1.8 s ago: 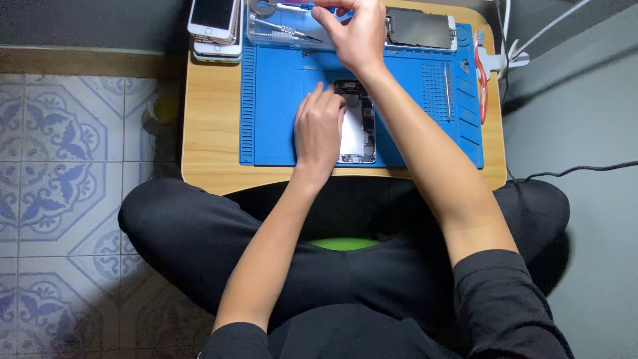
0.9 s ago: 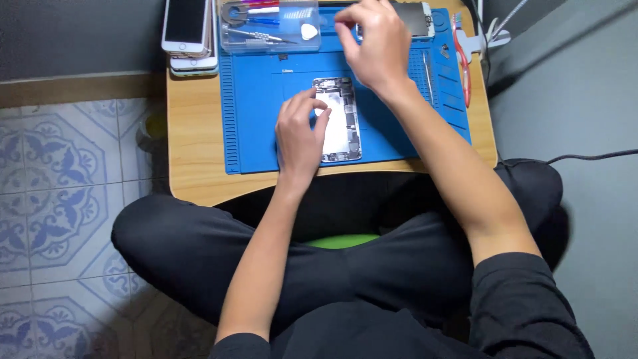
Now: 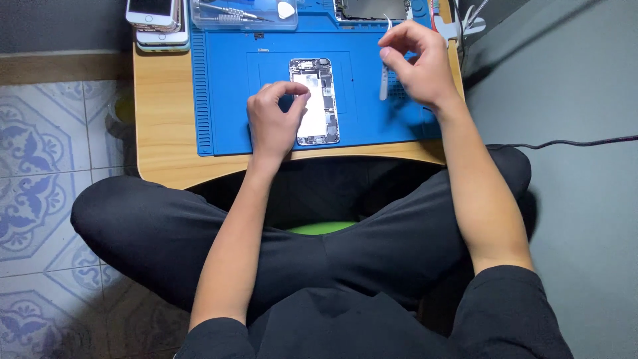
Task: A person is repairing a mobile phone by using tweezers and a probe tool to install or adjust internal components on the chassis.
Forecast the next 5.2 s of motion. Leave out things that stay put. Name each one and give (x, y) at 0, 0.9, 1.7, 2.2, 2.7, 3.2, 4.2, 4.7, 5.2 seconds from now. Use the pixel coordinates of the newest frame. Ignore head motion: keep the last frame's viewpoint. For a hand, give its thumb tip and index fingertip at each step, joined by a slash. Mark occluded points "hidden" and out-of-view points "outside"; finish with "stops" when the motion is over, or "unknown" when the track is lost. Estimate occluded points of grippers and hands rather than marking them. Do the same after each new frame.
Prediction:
curved metal tweezers: (385, 64) (375, 53) (358, 67) (352, 71) stops
left hand: (304, 96)/(305, 91) (308, 97)/(306, 94) (314, 105)/(312, 98) (316, 109)/(312, 102) (319, 111)/(315, 107) (322, 114)/(316, 109) (325, 115)/(320, 109) stops
right hand: (382, 51)/(380, 47) (357, 63)/(363, 57) (345, 74)/(349, 72) (337, 80)/(341, 78) (340, 81)/(343, 76) (341, 82)/(344, 78) (339, 85)/(341, 81) stops

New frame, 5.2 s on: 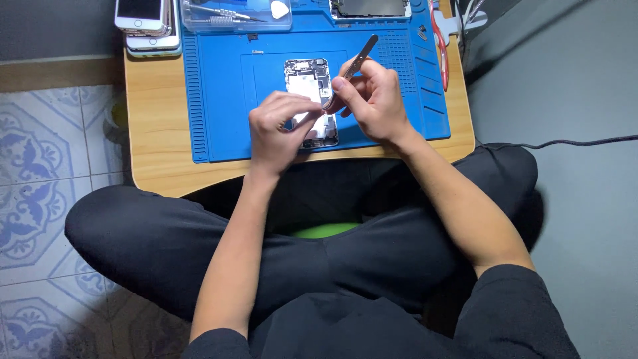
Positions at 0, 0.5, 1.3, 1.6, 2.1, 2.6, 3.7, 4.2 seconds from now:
curved metal tweezers: (352, 70) (355, 60) (326, 16) (324, 18) (323, 20) (369, 19) (378, 61) (379, 60)
left hand: (320, 118)/(321, 108) (317, 108)/(310, 85) (318, 111)/(306, 94) stops
right hand: (334, 83)/(338, 79) (336, 74)/(340, 69) (312, 20)/(312, 18) (312, 22)/(311, 21) (310, 24)/(309, 20) (352, 21)/(350, 22) (367, 65)/(367, 66) (367, 65)/(368, 66)

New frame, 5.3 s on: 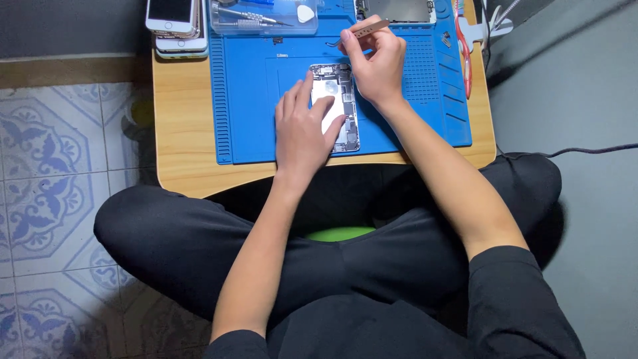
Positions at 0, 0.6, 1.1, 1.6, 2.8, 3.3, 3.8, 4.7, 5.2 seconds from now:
curved metal tweezers: (360, 33) (349, 28) (349, 30) (352, 30) (351, 32) (347, 33) (349, 33) (364, 30) (426, 58)
left hand: (342, 117)/(331, 100) (340, 119)/(330, 102) (341, 117)/(331, 101) (340, 119)/(331, 102) (341, 119)/(330, 102) (341, 119)/(330, 102) (340, 119)/(330, 102) (342, 118)/(331, 101) (346, 104)/(325, 82)
right hand: (343, 32)/(343, 35) (335, 26)/(338, 34) (336, 28)/(339, 36) (339, 29)/(342, 38) (338, 30)/(340, 38) (335, 32)/(338, 38) (336, 31)/(340, 36) (347, 26)/(349, 24) (424, 57)/(427, 45)

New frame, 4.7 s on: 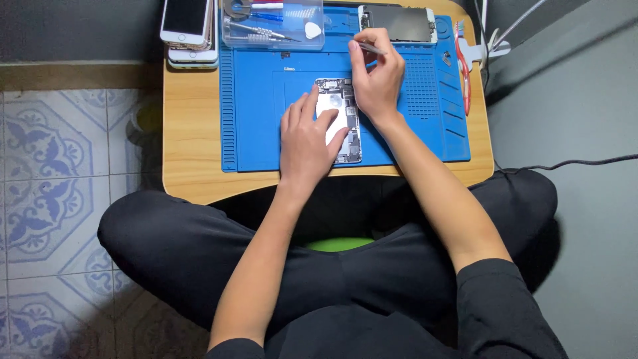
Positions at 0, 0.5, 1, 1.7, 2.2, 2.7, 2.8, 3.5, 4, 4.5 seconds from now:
curved metal tweezers: (367, 47) (427, 74) (436, 81) (436, 80) (440, 89) stops
small blue screwdriver: (264, 16) (264, 16) (264, 16) (264, 16) (264, 16) (264, 16) (274, 20) (401, 90) (394, 87) (392, 87)
left hand: (345, 129)/(334, 113) (349, 116)/(329, 95) (354, 124)/(338, 97) (355, 123)/(329, 93) (352, 120)/(330, 91) (352, 121)/(326, 99) (352, 120)/(328, 92) (358, 120)/(328, 87) (359, 119)/(329, 88) (358, 121)/(335, 92)
right hand: (351, 43)/(352, 41) (424, 73)/(426, 61) (435, 81)/(435, 70) (436, 84)/(437, 75) (328, 40)/(327, 39) (285, 27)/(289, 22) (287, 26)/(291, 19) (401, 90)/(406, 85) (391, 87)/(403, 71) (389, 91)/(404, 69)

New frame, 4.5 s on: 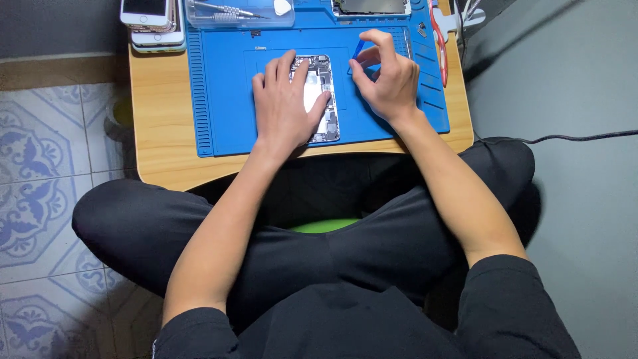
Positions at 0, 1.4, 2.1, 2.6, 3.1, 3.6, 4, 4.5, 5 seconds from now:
small blue screwdriver: (356, 53) (321, 35) (312, 36) (310, 37) (313, 34) (311, 36) (313, 34) (313, 29) (320, 24)
left hand: (327, 92)/(302, 64) (326, 95)/(300, 63) (326, 93)/(300, 62) (326, 94)/(300, 65) (327, 92)/(301, 62) (326, 92)/(300, 61) (326, 91)/(300, 60) (324, 92)/(300, 60) (309, 76)/(299, 55)
right hand: (354, 59)/(365, 32) (316, 50)/(326, 15) (307, 37)/(315, 26) (306, 34)/(307, 25) (316, 26)/(308, 10) (305, 31)/(304, 17) (309, 30)/(307, 12) (314, 33)/(308, 5) (316, 30)/outside

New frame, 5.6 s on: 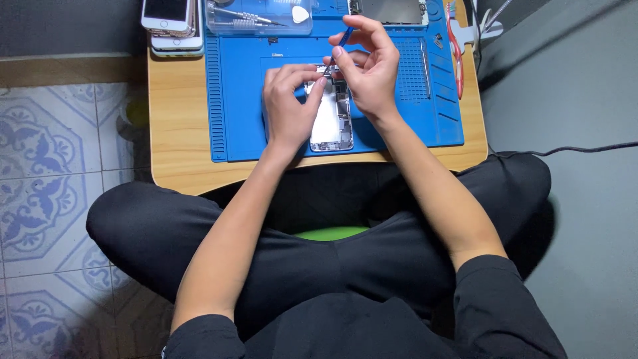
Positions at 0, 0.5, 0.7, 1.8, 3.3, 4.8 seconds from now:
curved metal tweezers: (427, 69) (427, 69) (427, 69) (427, 69) (389, 53) (375, 55)
small blue screwdriver: (341, 44) (273, 5) (260, 0) (245, 6) stops
left hand: (322, 82)/(322, 79) (322, 90)/(321, 88) (322, 93)/(320, 90) (331, 89)/(329, 91) (336, 91)/(334, 91) (335, 96)/(330, 85)
right hand: (333, 50)/(345, 18) (285, 2)/outside (263, 3)/outside (416, 57)/(427, 44) (368, 60)/(366, 62) (357, 64)/(354, 68)

